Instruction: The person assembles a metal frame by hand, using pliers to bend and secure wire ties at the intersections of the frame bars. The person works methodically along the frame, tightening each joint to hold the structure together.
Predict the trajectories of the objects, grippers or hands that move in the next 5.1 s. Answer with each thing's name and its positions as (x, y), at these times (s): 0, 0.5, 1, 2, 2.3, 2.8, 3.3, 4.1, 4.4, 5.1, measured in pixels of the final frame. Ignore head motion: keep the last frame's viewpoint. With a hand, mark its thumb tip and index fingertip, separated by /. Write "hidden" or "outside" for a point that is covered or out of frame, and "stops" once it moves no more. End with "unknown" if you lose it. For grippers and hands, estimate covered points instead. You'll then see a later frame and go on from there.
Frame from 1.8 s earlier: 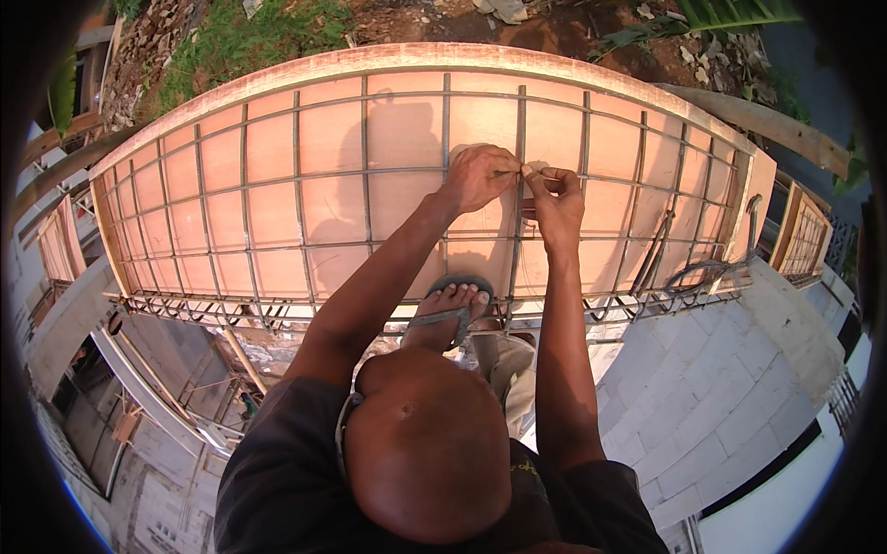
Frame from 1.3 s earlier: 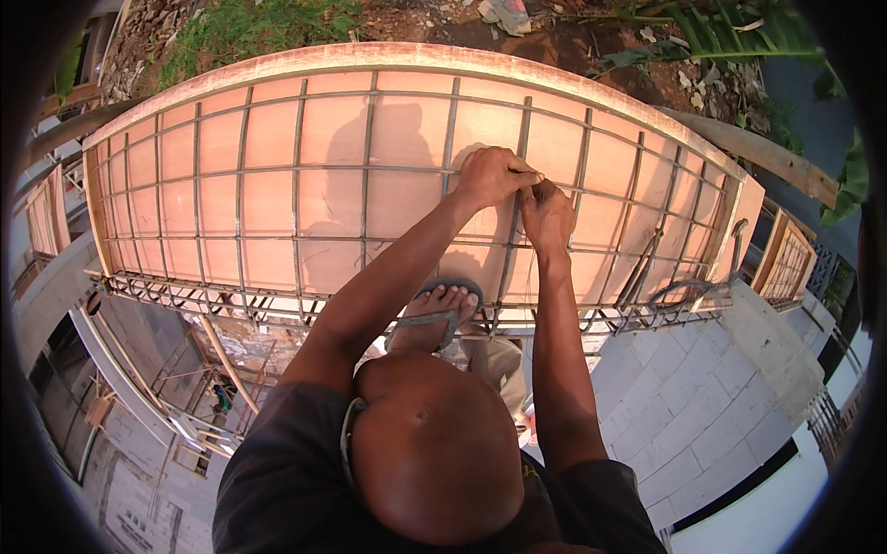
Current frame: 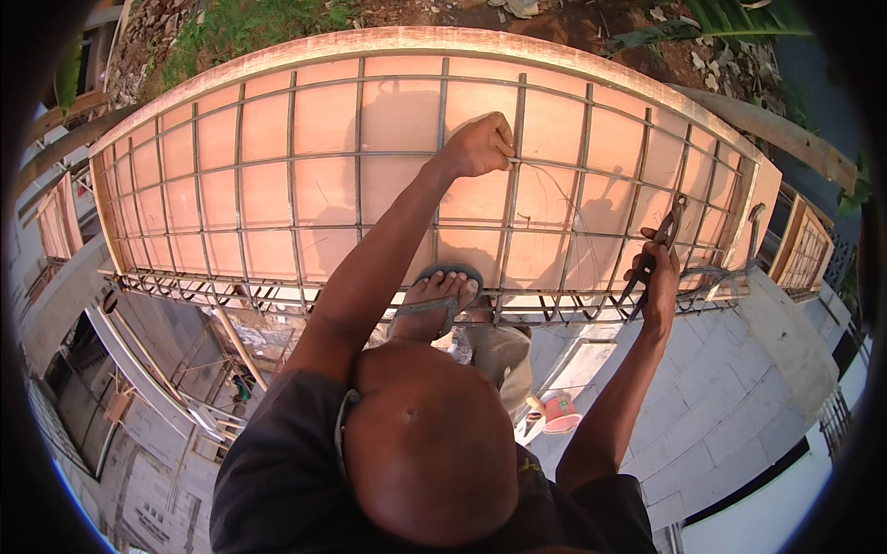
long-handled metal pliers: (657, 249) (551, 222) (530, 222) (541, 224) (536, 220) (530, 223) (535, 228) (546, 287) (553, 296) (582, 230)
thin tie wire: (552, 180) (552, 174) (528, 179) (527, 184) (528, 183) hidden hidden hidden hidden (524, 235)
left hand: (510, 167)/(507, 144) (516, 167)/(513, 153) (515, 165)/(512, 153) (522, 183)/(515, 165) (519, 198)/(520, 169) (550, 239)/(558, 224) (553, 253)/(550, 234) (515, 260)/(523, 256) (530, 278)/(529, 271) (519, 233)/(513, 230)
right hand: (651, 243)/(642, 234) (544, 218)/(550, 212) (508, 213)/(526, 222) (546, 213)/(541, 225) (547, 215)/(539, 236) (553, 238)/(527, 260) (552, 248)/(547, 275) (561, 303)/(545, 332) (561, 320)/(538, 313) (523, 256)/(519, 247)

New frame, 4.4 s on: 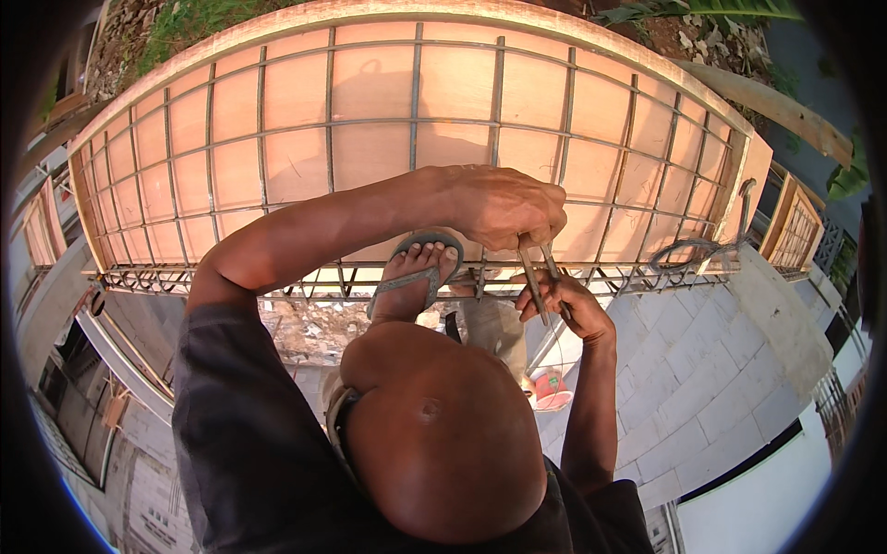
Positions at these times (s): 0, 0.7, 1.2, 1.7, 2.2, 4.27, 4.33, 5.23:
long-handled metal pliers: (536, 260) (565, 184) stops
thin tie wire: hidden (504, 200) (507, 187) (527, 126) (516, 66) (511, 68) (507, 65) (504, 48)
left hand: (512, 244)/(510, 236) (498, 197)/(492, 194) (489, 183)/(487, 183) (508, 108)/(499, 101) (485, 45)/(479, 47) (499, 53)/(500, 50) stops
right hand: (547, 291)/(522, 284) (504, 221)/(500, 214) (522, 195)/(515, 191) (546, 130)/(540, 130) (529, 80)/(527, 81) (523, 68)/(516, 73) (521, 74)/(515, 80) (511, 43)/(518, 54)

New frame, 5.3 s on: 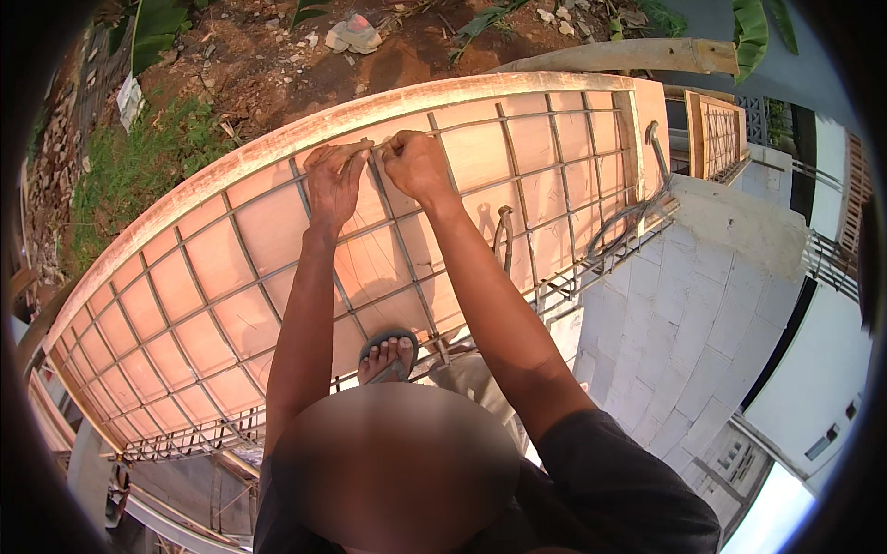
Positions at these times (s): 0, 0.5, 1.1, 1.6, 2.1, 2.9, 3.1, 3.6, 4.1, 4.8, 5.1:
long-handled metal pliers: (503, 242) (503, 242) (503, 242) (523, 239) (436, 195) (426, 187) (420, 189) (435, 174) (435, 178) (426, 191) (441, 180)
thin tie wire: (377, 148) (371, 146) (425, 154) (424, 152) (394, 148) (372, 149) (369, 148) (376, 148) (380, 149) (370, 152) hidden
left hand: (367, 154)/(367, 145) (364, 145)/(369, 131) (354, 157)/(367, 133) (351, 161)/(366, 130) (355, 165)/(373, 130) (359, 164)/(373, 131) (360, 163)/(371, 132) (362, 163)/(374, 132) (379, 160)/(375, 131) (384, 174)/(385, 144) (442, 198)/(438, 158)
right hand: (382, 150)/(389, 151) (369, 152)/(375, 158) (480, 218)/(503, 210) (514, 242)/(520, 231) (414, 193)/(418, 185) (404, 175)/(416, 187) (389, 185)/(403, 199) (425, 187)/(439, 178) (421, 179)/(437, 180) (406, 224)/(423, 204) (435, 214)/(449, 209)

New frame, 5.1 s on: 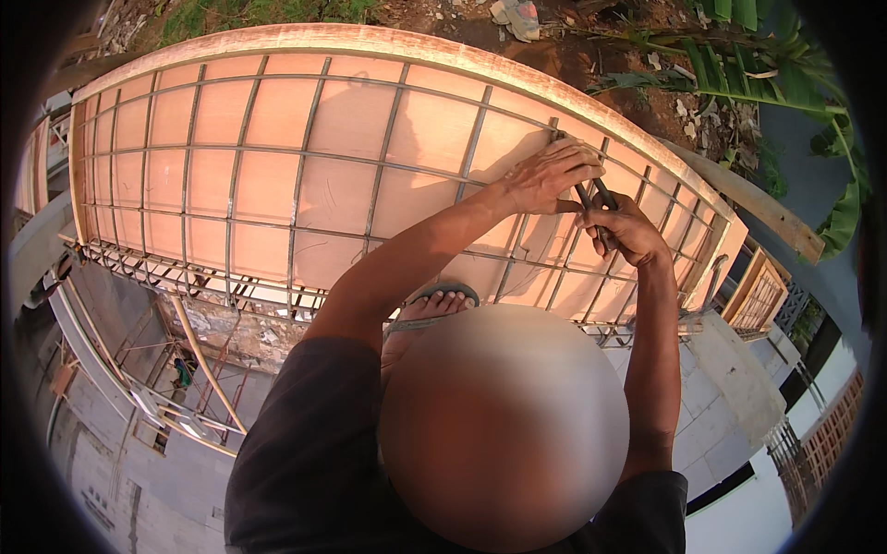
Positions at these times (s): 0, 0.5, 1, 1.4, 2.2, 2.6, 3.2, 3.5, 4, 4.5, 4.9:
long-handled metal pliers: (590, 194) (594, 184) (577, 246) (550, 284) (552, 296) (552, 299) (547, 296) (533, 297) (533, 272) stops
thin tie wire: hidden hidden hidden hidden hidden hidden hidden (570, 268) (525, 205) (524, 163) (517, 162)
left hand: (579, 208)/(605, 178) (590, 195)/(588, 180) (557, 214)/(559, 208) (516, 250)/(523, 246) (508, 268)/(513, 269) (530, 271)/(540, 273) (539, 267)/(545, 270) (530, 263)/(535, 267) (506, 219)/(506, 199) (444, 198)/(439, 180) (446, 191)/(435, 184)
right hand: (581, 218)/(590, 221) (590, 195)/(612, 211) (573, 253)/(577, 260) (540, 289)/(536, 288) (545, 304)/(537, 286) (589, 271)/(553, 273) (638, 302)/(639, 270) (591, 296)/(596, 252) (530, 219)/(520, 216) (507, 174)/(497, 165) (482, 176)/(475, 169)

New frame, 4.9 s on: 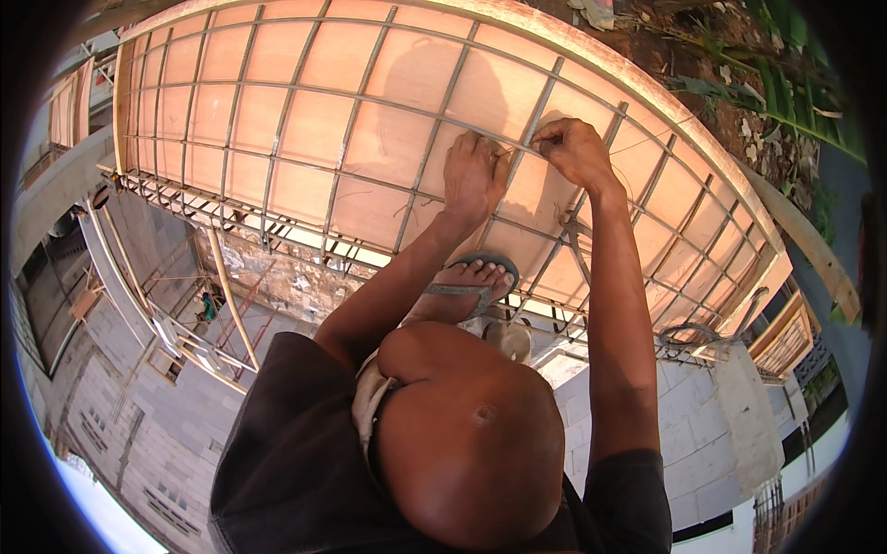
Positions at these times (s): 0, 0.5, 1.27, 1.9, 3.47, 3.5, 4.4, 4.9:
long-handled metal pliers: (582, 248) (582, 248) (582, 248) (582, 248) (580, 261) (580, 257) (545, 207) (496, 232)
thin tie wire: (582, 141) (532, 155) (523, 190) (522, 158) (575, 177) (574, 174) (559, 144) (537, 154)
left hand: (505, 158)/(495, 149) (522, 164)/(518, 158) (522, 172)/(530, 158) (518, 165)/(514, 155) (512, 153)/(524, 133) (512, 153)/(525, 132) (517, 152)/(529, 139) (517, 152)/(532, 137)
right hand: (544, 150)/(538, 141) (543, 159)/(534, 154) (525, 225)/(527, 203) (544, 149)/(546, 148) (583, 271)/(590, 254) (580, 270)/(586, 255) (572, 194)/(580, 198) (520, 213)/(529, 219)

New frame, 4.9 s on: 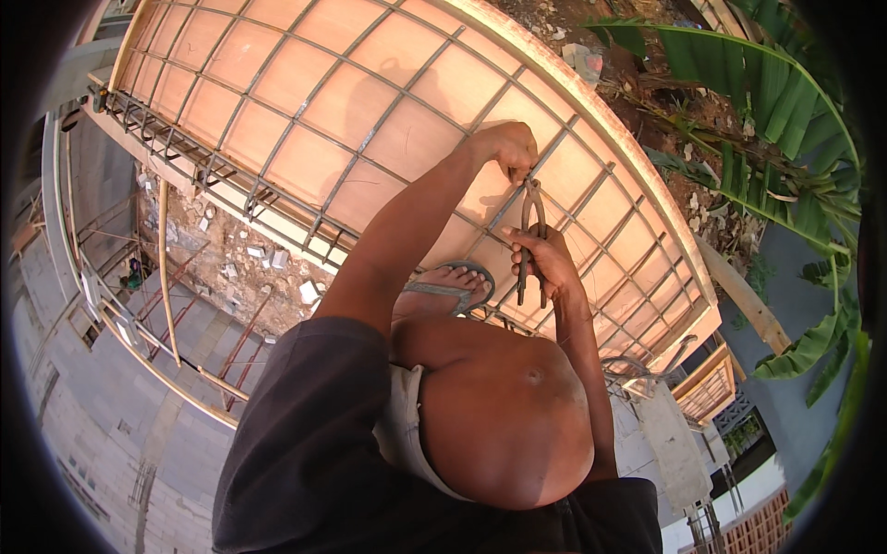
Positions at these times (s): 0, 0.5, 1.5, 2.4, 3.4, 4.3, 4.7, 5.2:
long-handled metal pliers: (534, 235) (540, 238) (542, 239) (526, 243) (501, 299) (475, 380) (500, 357) (529, 411)
thin tie wire: (532, 187) (526, 210) (520, 203) hidden hidden (625, 368) (629, 391) (539, 334)
left hand: (512, 182)/(526, 172) (511, 186)/(526, 176) (516, 185)/(527, 166) (524, 261)/(528, 248) (490, 284)/(489, 287) (581, 366)/(572, 353) (599, 418)/(596, 389) (521, 328)/(524, 314)
right hand: (513, 233)/(517, 240) (532, 245)/(530, 252) (513, 246)/(529, 253) (532, 261)/(501, 257) (493, 310)/(485, 313) (465, 394)/(466, 375) (479, 366)/(509, 351) (505, 392)/(539, 381)

